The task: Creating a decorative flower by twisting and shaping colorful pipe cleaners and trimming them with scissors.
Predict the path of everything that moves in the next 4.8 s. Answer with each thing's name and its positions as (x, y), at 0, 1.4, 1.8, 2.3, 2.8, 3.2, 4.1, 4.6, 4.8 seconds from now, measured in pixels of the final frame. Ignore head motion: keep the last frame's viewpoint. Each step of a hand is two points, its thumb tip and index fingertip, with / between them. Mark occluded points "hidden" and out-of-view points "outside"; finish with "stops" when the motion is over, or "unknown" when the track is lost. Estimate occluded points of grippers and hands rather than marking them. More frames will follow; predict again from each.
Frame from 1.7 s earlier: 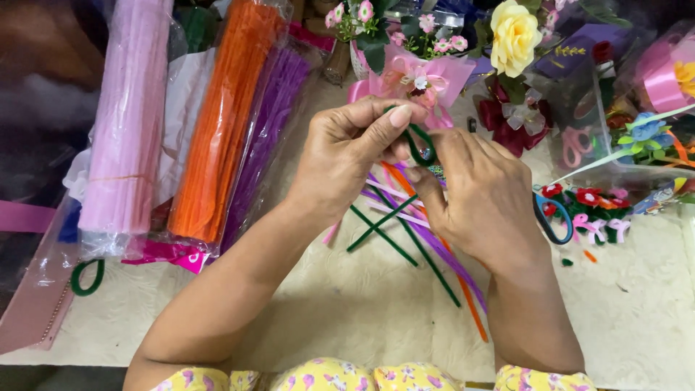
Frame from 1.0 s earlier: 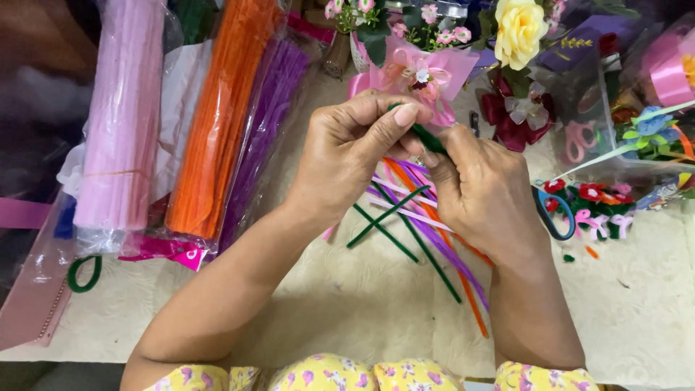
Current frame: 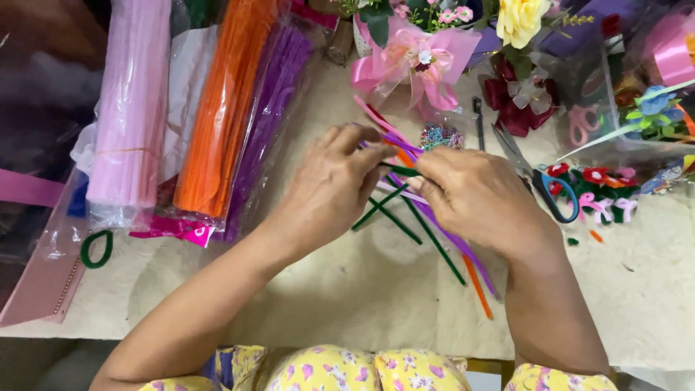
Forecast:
folded green pipe cleaner: (400, 169) (366, 186) (388, 178) (388, 193) (372, 179) (328, 144) (322, 143) (331, 147) (337, 151)
left hand: (387, 168)/(395, 149) (370, 195)/(371, 190) (388, 179)/(393, 178) (372, 205)/(381, 191) (374, 175)/(374, 172) (324, 136)/(335, 140) (317, 136)/(329, 143) (330, 139)/(336, 143) (334, 146)/(339, 147)
right hand: (425, 183)/(425, 180) (379, 167)/(377, 177) (393, 164)/(395, 172) (387, 174)/(393, 180) (392, 167)/(384, 173) (377, 182)/(376, 182) (368, 183)/(362, 160) (380, 170)/(373, 155) (380, 168)/(374, 157)

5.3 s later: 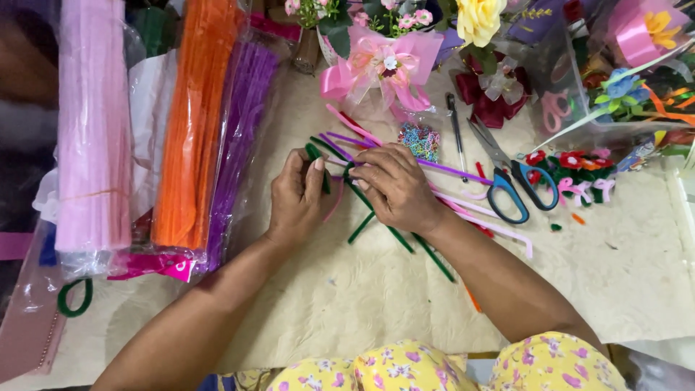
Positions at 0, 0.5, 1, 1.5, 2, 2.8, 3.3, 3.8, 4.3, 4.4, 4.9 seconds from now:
blue-handled scissors: (505, 169) (505, 169) (505, 169) (505, 169) (505, 169) (505, 169) (505, 169) (505, 169) (502, 166) (498, 166) (510, 152)
bunch of small pipe cleaner flowers: (571, 177) (571, 177) (571, 177) (571, 177) (573, 180) (573, 179) (577, 173) (572, 176) (596, 189) stops
left hand: (316, 162)/(322, 160) (317, 162)/(323, 163) (320, 160)/(320, 170) (320, 160)/(323, 166) (321, 162)/(322, 171) (323, 164)/(320, 175) (323, 164)/(320, 175) (324, 163)/(320, 176) (323, 165)/(323, 175) (319, 166)/(324, 169) (321, 168)/(326, 168)
right hand: (358, 180)/(351, 173) (371, 184)/(357, 178) (650, 153)/(660, 114) (618, 186)/(613, 174) (617, 193)/(616, 175) (612, 178)/(608, 162) (600, 178)/(600, 165) (578, 179)/(574, 163) (506, 202)/(517, 153) (504, 208)/(510, 156) (511, 190)/(523, 146)

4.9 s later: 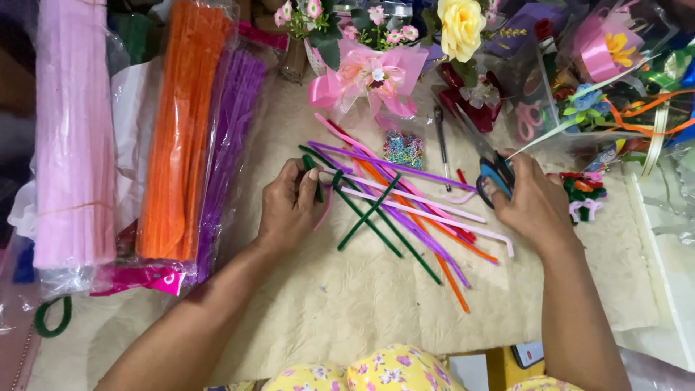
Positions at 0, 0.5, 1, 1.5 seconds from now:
folded green pipe cleaner: (313, 177) (313, 176) (330, 189) (335, 191)
blue-handled scissors: (489, 159) (449, 189) (455, 157) (439, 154)
left hand: (310, 175)/(315, 174) (312, 175)/(319, 175) (332, 188)/(329, 195) (334, 194)/(338, 194)
right hand: (491, 194)/(501, 153) (461, 225)/(467, 186) (463, 182)/(471, 156) (444, 190)/(452, 156)

